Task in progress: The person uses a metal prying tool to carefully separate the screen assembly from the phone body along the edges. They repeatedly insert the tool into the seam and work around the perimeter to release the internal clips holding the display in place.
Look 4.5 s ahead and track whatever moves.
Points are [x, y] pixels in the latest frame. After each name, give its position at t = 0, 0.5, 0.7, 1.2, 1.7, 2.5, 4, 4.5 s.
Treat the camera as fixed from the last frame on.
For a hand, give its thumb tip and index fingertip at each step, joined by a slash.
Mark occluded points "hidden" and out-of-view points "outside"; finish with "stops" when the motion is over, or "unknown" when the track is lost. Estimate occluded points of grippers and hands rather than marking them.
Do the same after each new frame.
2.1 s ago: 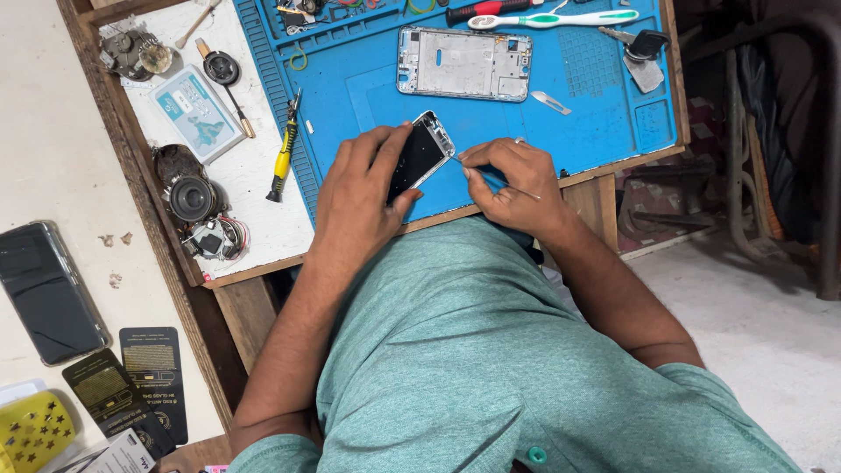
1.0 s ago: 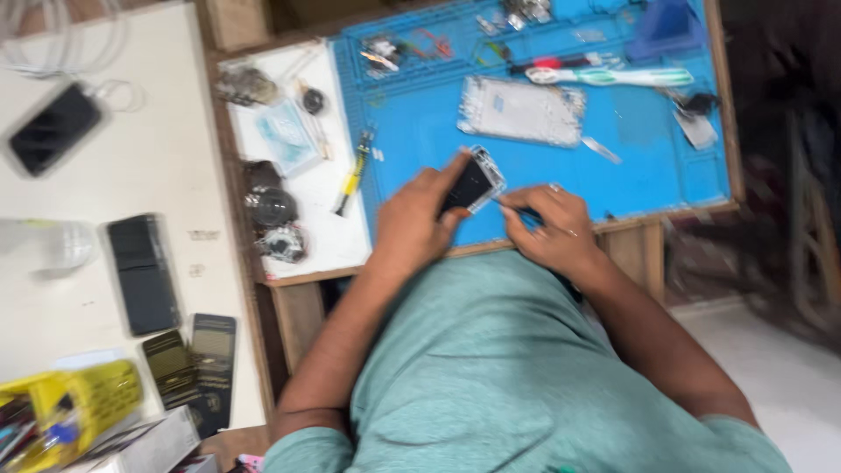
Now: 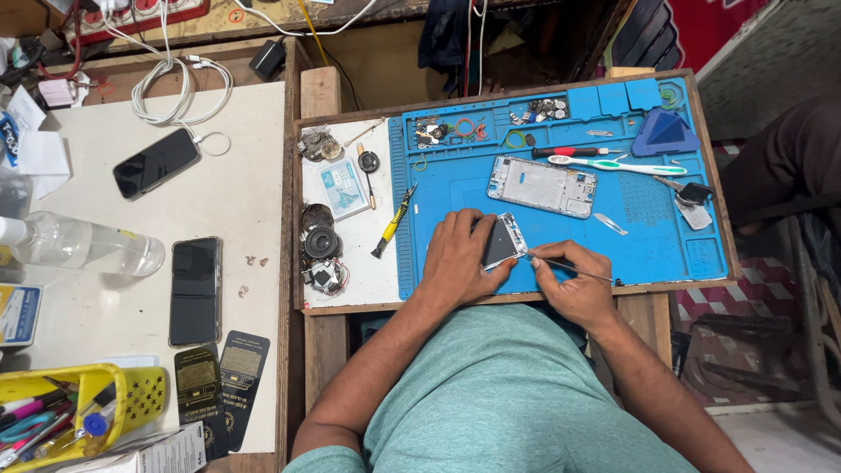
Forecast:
thin metal prying tool: [568, 267] [586, 271] [597, 261] [593, 266] [586, 261] [585, 261] stops
left hand: [510, 265]/[490, 218] [502, 284]/[493, 223] [500, 275]/[496, 221] [512, 277]/[496, 221] [513, 264]/[505, 244] [513, 258]/[505, 248] [509, 262]/[498, 221] [506, 261]/[496, 217]
right hand: [535, 261]/[535, 254] [554, 261]/[556, 257] [562, 253]/[569, 250] [557, 257]/[561, 255] [551, 254]/[555, 250] [550, 255]/[552, 251] [544, 258]/[546, 252] [544, 258]/[546, 252]

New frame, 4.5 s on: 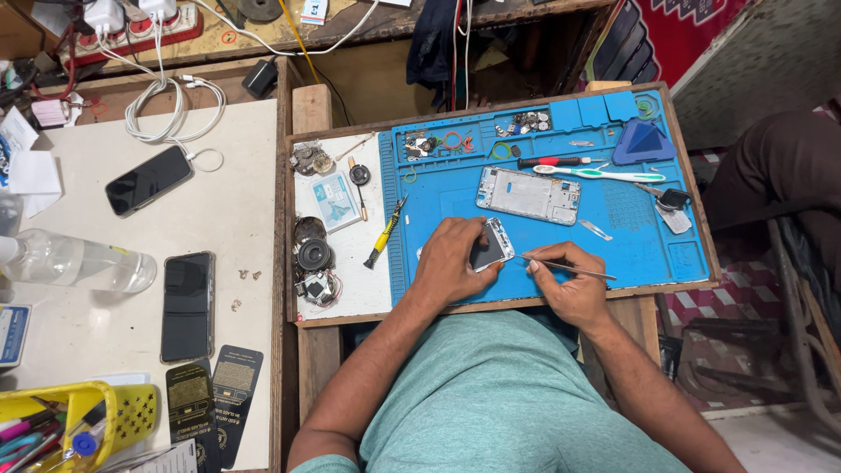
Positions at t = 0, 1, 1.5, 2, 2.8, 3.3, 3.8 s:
thin metal prying tool: [566, 267] [563, 268] [569, 263] [559, 264] [521, 282] [522, 279] [527, 293]
right hand: [532, 263]/[534, 256] [530, 265]/[532, 258] [544, 255]/[544, 249] [534, 256]/[542, 251] [511, 264]/[514, 262] [509, 264]/[512, 259] [514, 273]/[519, 271]

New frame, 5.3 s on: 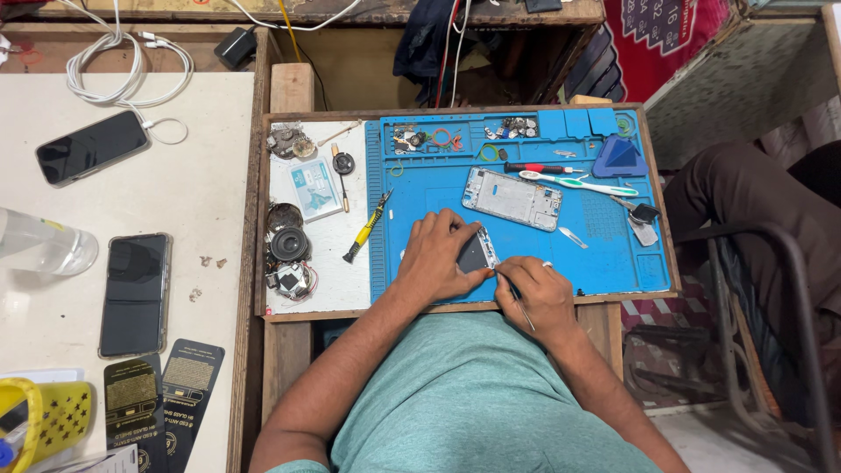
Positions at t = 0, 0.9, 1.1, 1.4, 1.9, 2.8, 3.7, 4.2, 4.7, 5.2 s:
thin metal prying tool: [514, 296] [515, 294] [514, 298] [513, 298] [518, 300] [515, 290] [515, 286] [522, 280] [518, 280] [525, 282]

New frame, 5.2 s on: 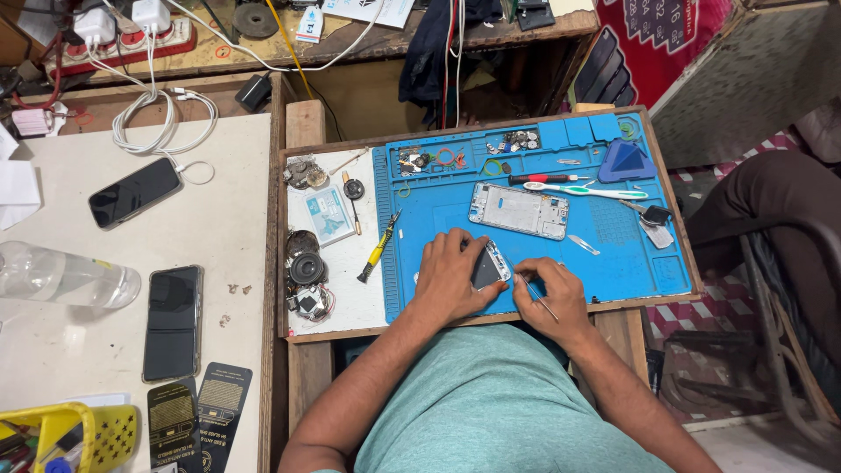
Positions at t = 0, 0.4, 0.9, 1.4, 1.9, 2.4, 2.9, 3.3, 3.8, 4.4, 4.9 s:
thin metal prying tool: [535, 293] [536, 279] [532, 281] [532, 286] [542, 294] [536, 293] [518, 296] [522, 297] [522, 294] [528, 294] [540, 285]

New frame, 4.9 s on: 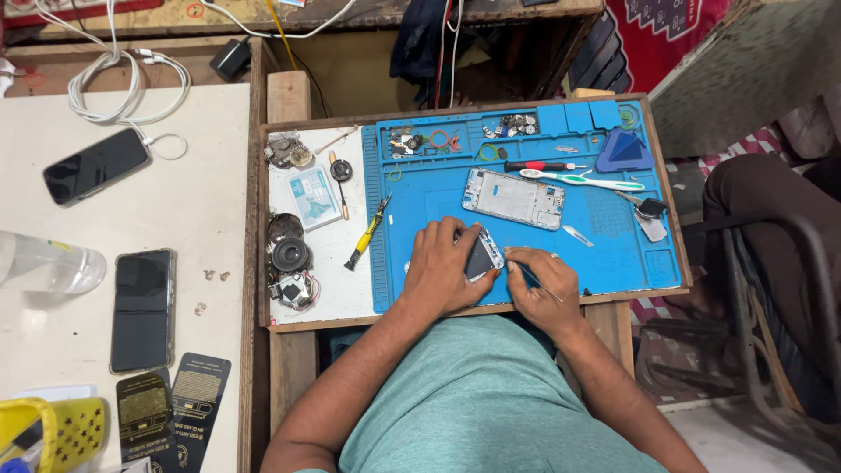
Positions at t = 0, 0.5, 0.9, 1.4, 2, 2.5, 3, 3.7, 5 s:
right hand: [511, 262]/[509, 256] [512, 259]/[512, 250] [515, 265]/[512, 254] [520, 268]/[517, 255] [528, 258]/[532, 249] [523, 265]/[524, 257] [528, 264]/[524, 255] [523, 267]/[517, 256] [521, 269]/[518, 256]

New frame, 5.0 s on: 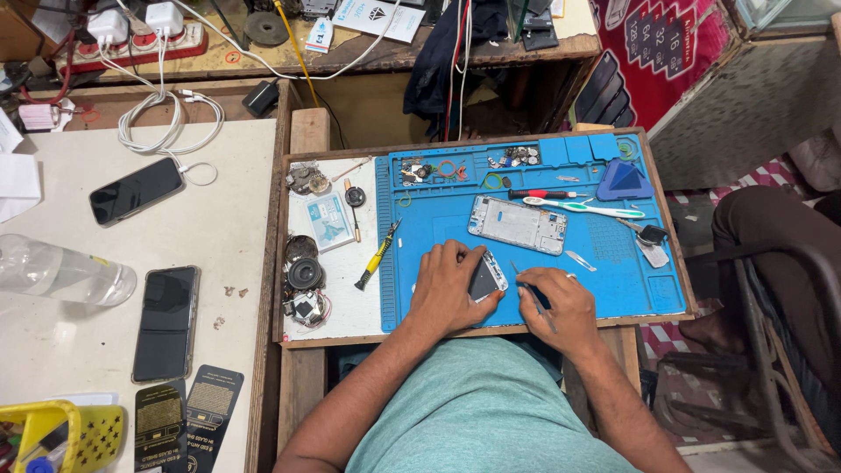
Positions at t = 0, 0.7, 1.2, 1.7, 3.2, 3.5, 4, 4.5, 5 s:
thin metal prying tool: [532, 294] [536, 295] [535, 301] [527, 316] [512, 322] [507, 305] [509, 305] [511, 311] [508, 295]
right hand: [523, 291]/[519, 279] [526, 290]/[521, 278] [525, 294]/[519, 281] [515, 302]/[512, 294] [500, 307]/[498, 291] [499, 298]/[497, 284] [501, 295]/[498, 285] [502, 296]/[499, 286] [499, 281]/[495, 274]

